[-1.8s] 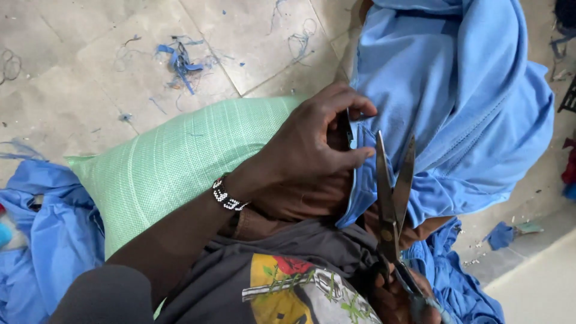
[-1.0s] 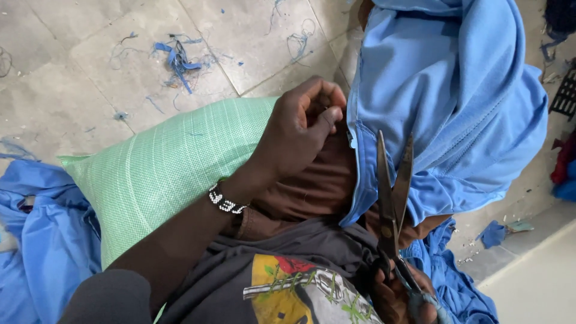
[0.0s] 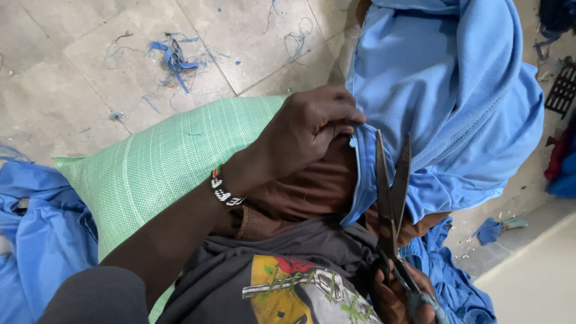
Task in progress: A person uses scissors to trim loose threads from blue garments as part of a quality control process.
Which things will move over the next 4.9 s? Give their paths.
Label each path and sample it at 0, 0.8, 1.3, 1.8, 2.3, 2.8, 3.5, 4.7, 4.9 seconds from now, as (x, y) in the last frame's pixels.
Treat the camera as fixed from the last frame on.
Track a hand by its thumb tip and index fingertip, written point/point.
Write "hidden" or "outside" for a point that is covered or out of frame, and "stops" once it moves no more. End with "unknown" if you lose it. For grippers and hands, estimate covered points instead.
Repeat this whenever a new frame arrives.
large tailor's scissors: (387, 229) (390, 229) (385, 227) (372, 210) (391, 215) (481, 244) (466, 229) (448, 221) (451, 222)
light blue zip jacket: (445, 112) (446, 113) (447, 112) (448, 113) (477, 132) (471, 118) (438, 68) (418, 66) (436, 71)
left hand: (351, 127)/(366, 119) (343, 118)/(351, 121) (344, 119)/(354, 112) (341, 118)/(354, 107) (335, 91)/(309, 108) (362, 55)/(347, 67) (466, 171)/(492, 151) (472, 148)/(489, 152) (494, 152)/(501, 154)
right hand: (426, 294)/(385, 267) (434, 297)/(388, 274) (435, 286)/(391, 278) (415, 270)/(388, 267) (420, 283)/(384, 276) (496, 306)/(451, 273) (484, 296)/(442, 257) (465, 284)/(424, 256) (469, 283)/(421, 256)

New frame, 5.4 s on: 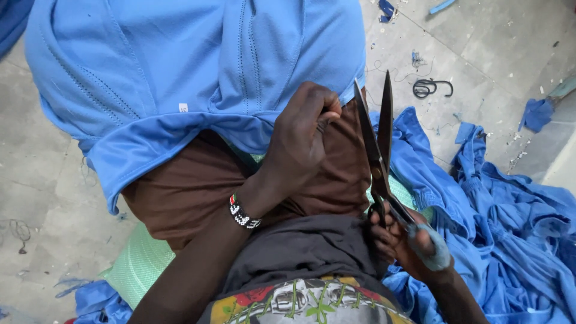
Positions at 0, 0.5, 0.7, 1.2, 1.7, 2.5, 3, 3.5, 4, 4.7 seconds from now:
large tailor's scissors: (378, 172) (368, 181) (359, 177) (381, 174) (360, 187) (364, 153) (386, 84) (394, 90) (358, 106) (349, 42)
light blue zip jacket: (191, 72) (191, 72) (190, 72) (188, 72) (188, 71) (193, 64) (193, 64) (184, 63) (197, 62) (186, 85)
left hand: (326, 120)/(336, 110) (324, 129)/(332, 123) (316, 131)/(330, 121) (336, 112)/(346, 95) (317, 98)/(323, 97) (295, 103)/(299, 103) (160, 157)/(138, 149) (277, 99)/(282, 100) (244, 114)/(242, 117) (222, 195)/(192, 161)
right hand: (423, 233)/(383, 209) (429, 237)/(383, 222) (388, 228)/(374, 224) (434, 232)/(385, 219) (422, 241)/(373, 225) (394, 206)/(375, 196) (400, 148)/(373, 138) (381, 154)/(375, 158) (357, 156)/(357, 153) (324, 112)/(336, 100)

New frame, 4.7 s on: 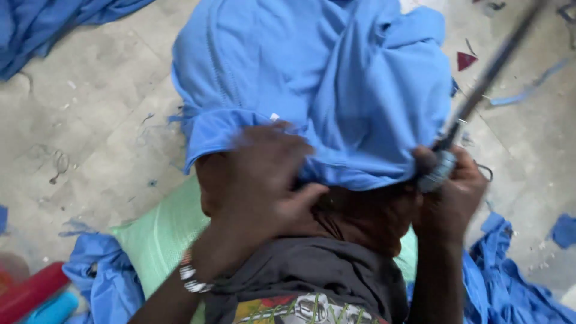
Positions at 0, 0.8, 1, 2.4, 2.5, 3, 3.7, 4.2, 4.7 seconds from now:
large tailor's scissors: (470, 106) (477, 180) (478, 195) (280, 188) (298, 181) (352, 122) (481, 145) (324, 97) (330, 99)
light blue zip jacket: (311, 90) (314, 107) (326, 103) (301, 97) (301, 95) (289, 81) (338, 107) (287, 110) (304, 105)
left hand: (324, 189)/(313, 152) (229, 159)/(225, 161) (242, 132)/(231, 128) (203, 185)/(203, 179) (189, 182)/(190, 178) (186, 129)/(188, 115) (191, 97)/(180, 103) (99, 49)/(126, 55) (277, 224)/(299, 187)

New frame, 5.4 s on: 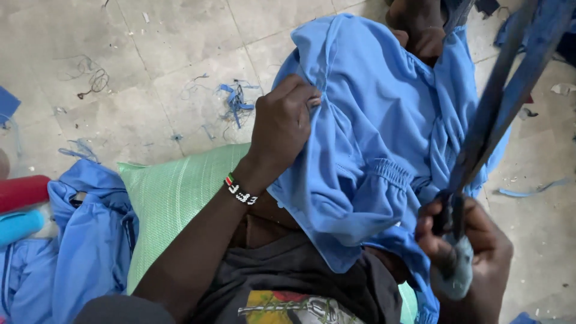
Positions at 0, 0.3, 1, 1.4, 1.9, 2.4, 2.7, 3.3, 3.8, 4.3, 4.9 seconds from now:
large tailor's scissors: (470, 157) (354, 184) (339, 171) (349, 172) (355, 172) (350, 175) (351, 172) (351, 178) (331, 170) (324, 164) (347, 169)
left hand: (305, 101)/(317, 97) (305, 93)/(311, 96) (304, 112)/(309, 117) (244, 82)/(246, 75) (310, 102)/(311, 78) (307, 92)/(309, 84) (303, 85)/(309, 85) (305, 81)/(309, 83) (300, 78)/(301, 77) (301, 78)/(300, 78) (308, 71)/(312, 70)
right hand: (418, 238)/(434, 216) (381, 249)/(361, 243) (387, 215)/(355, 226) (363, 253)/(354, 230) (358, 230)/(349, 228) (365, 233)/(347, 228) (380, 233)/(352, 231) (378, 231)/(354, 235) (372, 215)/(344, 228) (359, 205)/(342, 216) (362, 225)/(346, 225)

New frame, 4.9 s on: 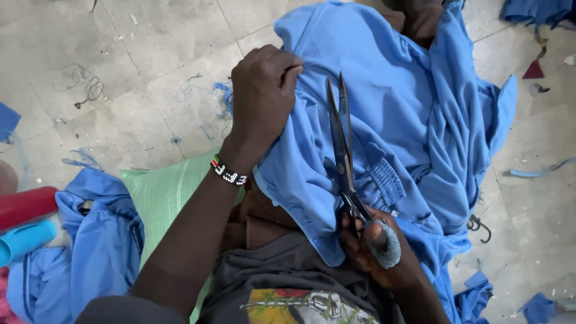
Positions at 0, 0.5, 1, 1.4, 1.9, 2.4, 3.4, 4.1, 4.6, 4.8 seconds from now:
large tailor's scissors: (344, 167) (342, 166) (342, 167) (337, 160) (339, 164) (340, 163) (505, 136) (557, 140) (562, 143) (564, 142)
light blue zip jacket: (383, 135) (382, 135) (380, 137) (381, 141) (386, 138) (391, 139) (384, 149) (360, 146) (374, 146) (375, 143)
left hand: (296, 68)/(300, 67) (304, 78)/(295, 84) (286, 65)/(287, 73) (302, 67)/(301, 66) (295, 83)/(297, 87) (300, 64)/(304, 71) (351, 84)/(357, 53) (481, 108)/(474, 89) outside outside
right hand: (361, 223)/(345, 224) (366, 217)/(343, 222) (370, 220)/(342, 226) (359, 212)/(341, 216) (368, 217)/(343, 223) (370, 216)/(342, 223) (451, 184)/(488, 188) (493, 165)/(498, 176) (497, 167)/(501, 178) (500, 166)/(502, 177)

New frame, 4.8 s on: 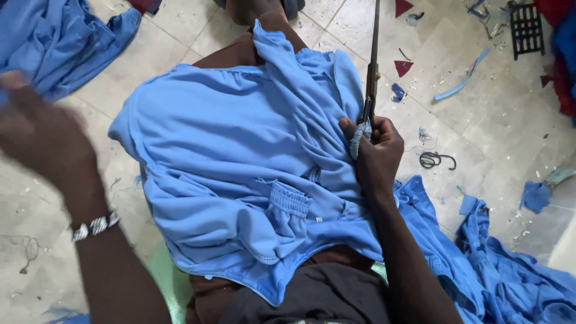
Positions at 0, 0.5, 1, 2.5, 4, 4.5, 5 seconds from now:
large tailor's scissors: (372, 79) (384, 80) (381, 83) (422, 108) (366, 207) (397, 202) (368, 212)
light blue zip jacket: (256, 160) (258, 164) (264, 161) (279, 150) (268, 148) (256, 148) (263, 154)
left hand: (7, 79)/(55, 118) (310, 112)/(317, 98) (373, 256)/(390, 218) (353, 134)/(354, 139) (318, 137)/(320, 136) (345, 143)/(340, 125) (327, 148)/(328, 144)
right hand: (345, 124)/(357, 128) (355, 120)/(366, 126) (362, 123)/(369, 125) (379, 150)/(395, 143) (396, 261)/(389, 265) (428, 250)/(404, 252) (402, 259)/(385, 267)

